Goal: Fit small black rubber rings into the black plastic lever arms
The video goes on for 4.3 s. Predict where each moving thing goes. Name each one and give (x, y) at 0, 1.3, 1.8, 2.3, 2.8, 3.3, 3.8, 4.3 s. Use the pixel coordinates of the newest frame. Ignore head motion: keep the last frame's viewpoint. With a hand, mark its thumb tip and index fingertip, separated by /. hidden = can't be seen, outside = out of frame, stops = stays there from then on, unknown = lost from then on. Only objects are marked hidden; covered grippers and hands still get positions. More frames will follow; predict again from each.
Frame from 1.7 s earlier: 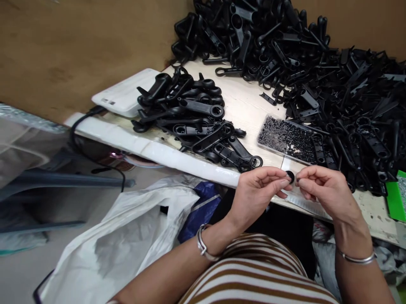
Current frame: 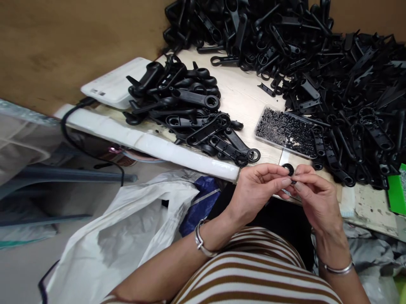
black plastic lever arm: (285, 171) (283, 171) (285, 176) (286, 176) (286, 176) (284, 176) (291, 181) (296, 182)
left hand: (297, 180)/(288, 176) (278, 179)/(283, 175) (278, 179)/(287, 178) (279, 180)/(287, 177) (281, 180)/(286, 178) (273, 179)/(285, 176) (289, 187)/(296, 182) (292, 190)/(300, 185)
right hand: (295, 185)/(295, 180) (303, 183)/(301, 183) (293, 181)/(290, 182) (289, 182)/(286, 186) (290, 178)/(288, 185) (292, 179)/(286, 184) (297, 183)/(301, 168) (299, 182)/(302, 170)

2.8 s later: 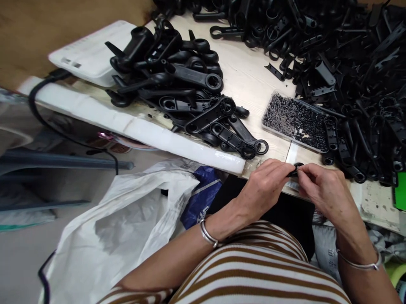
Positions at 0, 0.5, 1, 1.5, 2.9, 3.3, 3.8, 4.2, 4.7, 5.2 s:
black plastic lever arm: (294, 171) (291, 171) (300, 176) (306, 177) (382, 201) (375, 197) (374, 190) (378, 192) (386, 194) (400, 200)
black plastic lever arm: hidden hidden hidden hidden hidden hidden hidden hidden (268, 151) (291, 164)
black plastic lever arm: (246, 136) (246, 136) (246, 136) (246, 136) (246, 136) (246, 136) (246, 136) (246, 136) (256, 132) (257, 131)
left hand: (290, 175)/(296, 173) (282, 173)/(296, 171) (300, 184)/(309, 179) (304, 187)/(315, 183) (266, 180)/(300, 175) (263, 181)/(281, 175) (261, 176)/(280, 174) (238, 165)/(248, 163) (251, 158)/(256, 149) (275, 170)/(278, 161)
right hand: (299, 173)/(296, 181) (301, 174)/(294, 179) (310, 179)/(311, 163) (312, 178)/(313, 166) (404, 203)/(400, 178) (390, 192)/(392, 170) (393, 187)/(397, 171) unknown

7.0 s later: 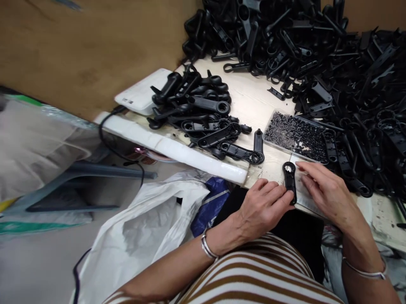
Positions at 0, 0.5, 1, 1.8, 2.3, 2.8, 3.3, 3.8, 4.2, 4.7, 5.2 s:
black plastic lever arm: (290, 182) (290, 187) (292, 194) (293, 198) (299, 194) (291, 193) (290, 192) (295, 188) (289, 185) stops
black plastic lever arm: (258, 145) (258, 142) (257, 140) (280, 173) stops
black plastic lever arm: hidden hidden hidden hidden (297, 172) (289, 172) (289, 172) (295, 174) (288, 166) stops
black plastic lever arm: (240, 152) (240, 152) (240, 152) (240, 152) (240, 152) (240, 152) (240, 152) (240, 152) (242, 152) (244, 151) (252, 158)
left hand: (295, 203)/(291, 195) (263, 170)/(269, 161) (282, 169)/(281, 155) (262, 156)/(263, 160) (290, 170)/(293, 171) (251, 153)/(244, 164) (294, 142)/(285, 151) (287, 175)/(298, 175) (247, 152)/(260, 157) (235, 149)/(256, 150) (255, 158)/(264, 155)
right hand: (304, 177)/(292, 166) (302, 182)/(290, 175) (305, 199)/(301, 186) (304, 207)/(303, 192) (304, 202)/(302, 188) (303, 199)/(302, 186) (302, 197)/(301, 185) (302, 194)/(302, 183) (295, 194)/(299, 183) (301, 198)/(297, 187) (302, 194)/(299, 180)

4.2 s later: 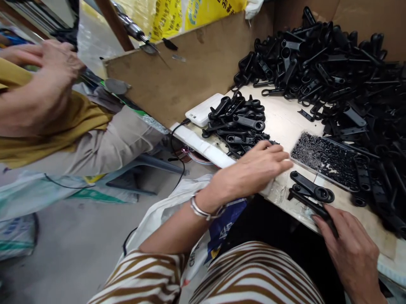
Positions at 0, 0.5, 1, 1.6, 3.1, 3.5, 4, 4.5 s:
black plastic lever arm: (312, 207) (313, 208) (312, 206) (322, 219) (325, 214) stops
black plastic lever arm: (267, 161) (274, 166) (281, 174) stops
left hand: (277, 168)/(287, 173) (265, 163)/(283, 166) (283, 174)/(292, 172) (309, 226)/(311, 225) (310, 215)/(317, 217) (303, 173)/(304, 179) (305, 135)/(307, 142) (300, 139)/(306, 147)
right hand: (319, 218)/(325, 207) (325, 224)/(322, 211) (327, 219)/(325, 204) (332, 234)/(331, 212) (345, 230)/(340, 215) (344, 178)/(338, 176) (339, 167)/(335, 172) (336, 169)/(331, 172)

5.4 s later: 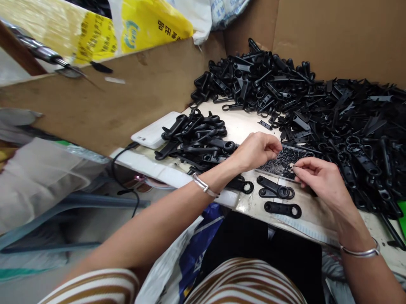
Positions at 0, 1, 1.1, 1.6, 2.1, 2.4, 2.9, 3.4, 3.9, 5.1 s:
black plastic lever arm: (282, 209) (282, 209) (282, 209) (282, 209) (282, 209) (288, 212) (290, 211) (291, 211) (290, 211) (296, 215)
small black rubber ring: (292, 166) (298, 197) (298, 197) (297, 200) (299, 200) (308, 203) (305, 215) (297, 214) hidden hidden
left hand: (273, 156)/(281, 156) (301, 201)/(299, 195) (299, 202)/(298, 196) (297, 202)/(296, 199) (294, 203)/(300, 201) (285, 209)/(291, 206) (283, 214)/(285, 219) (283, 215)/(284, 223) (280, 215)/(284, 223) (286, 225)/(293, 231)
right hand: (293, 169)/(293, 170) (301, 203)/(297, 201) (301, 204)/(297, 202) (301, 205)/(295, 203) (304, 203)/(299, 208) (312, 206)/(309, 209) (310, 220)/(307, 221) (300, 219)/(299, 224) (301, 216)/(297, 224) (299, 219)/(307, 205)

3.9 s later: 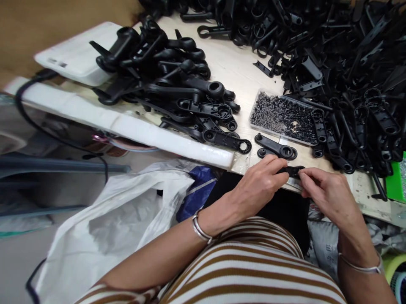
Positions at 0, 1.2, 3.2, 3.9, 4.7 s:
black plastic lever arm: (291, 171) (304, 175) hidden hidden hidden
black plastic lever arm: (265, 153) (265, 153) (265, 153) (272, 153) (280, 153)
black plastic lever arm: (275, 147) (275, 147) (279, 151) (295, 158) (299, 178)
left hand: (282, 174)/(284, 183) (291, 184)/(299, 189) (277, 153)/(279, 153) (291, 154)/(296, 158) (274, 161)/(278, 160)
right hand: (302, 176)/(297, 183) (305, 178)/(311, 165) (376, 175)/(379, 156) (312, 166)/(310, 146) (318, 166)/(309, 158)

